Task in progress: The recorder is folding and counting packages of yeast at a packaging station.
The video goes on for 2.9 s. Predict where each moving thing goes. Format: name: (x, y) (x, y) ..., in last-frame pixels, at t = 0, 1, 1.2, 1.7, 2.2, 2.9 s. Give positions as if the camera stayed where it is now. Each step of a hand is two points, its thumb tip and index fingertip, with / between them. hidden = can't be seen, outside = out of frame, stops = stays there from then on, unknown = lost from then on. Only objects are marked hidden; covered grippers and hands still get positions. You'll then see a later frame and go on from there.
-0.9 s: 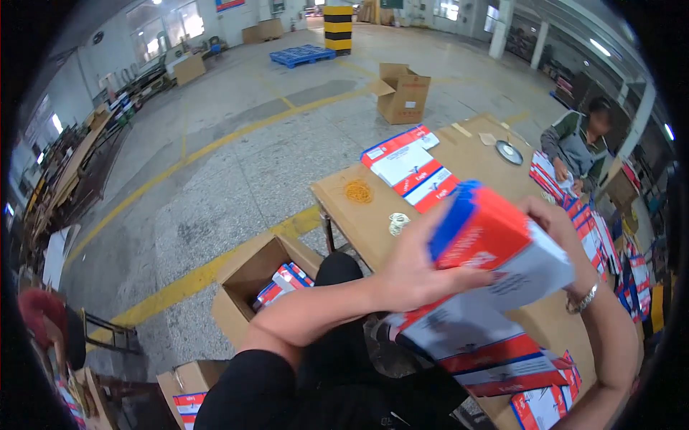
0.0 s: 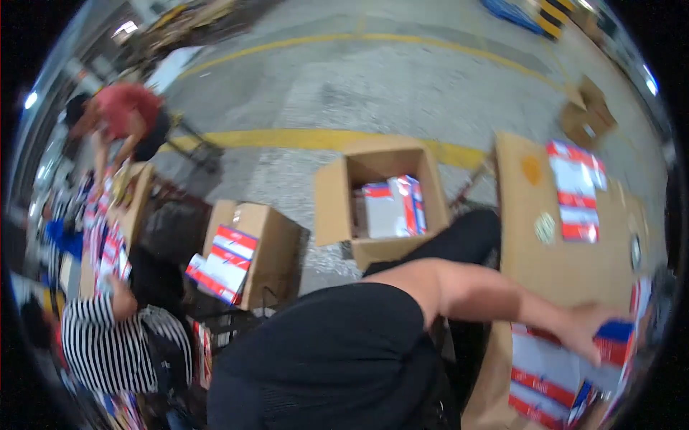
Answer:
stack of flat red, white and blue yeast packages: (568, 368) (586, 336) (582, 334) (586, 333) (605, 368) (602, 196)
left hand: (586, 367)/(622, 318) (600, 337)/(612, 296) (563, 335)/(581, 299) (539, 327)/(548, 306) (578, 332)/(592, 316) (516, 294)/(518, 289)
right hand: (586, 264)/(587, 250) (577, 359)/(598, 349) (565, 350)/(578, 355) (573, 355)/(581, 368) (600, 352)/(608, 349) (619, 218)/(609, 213)

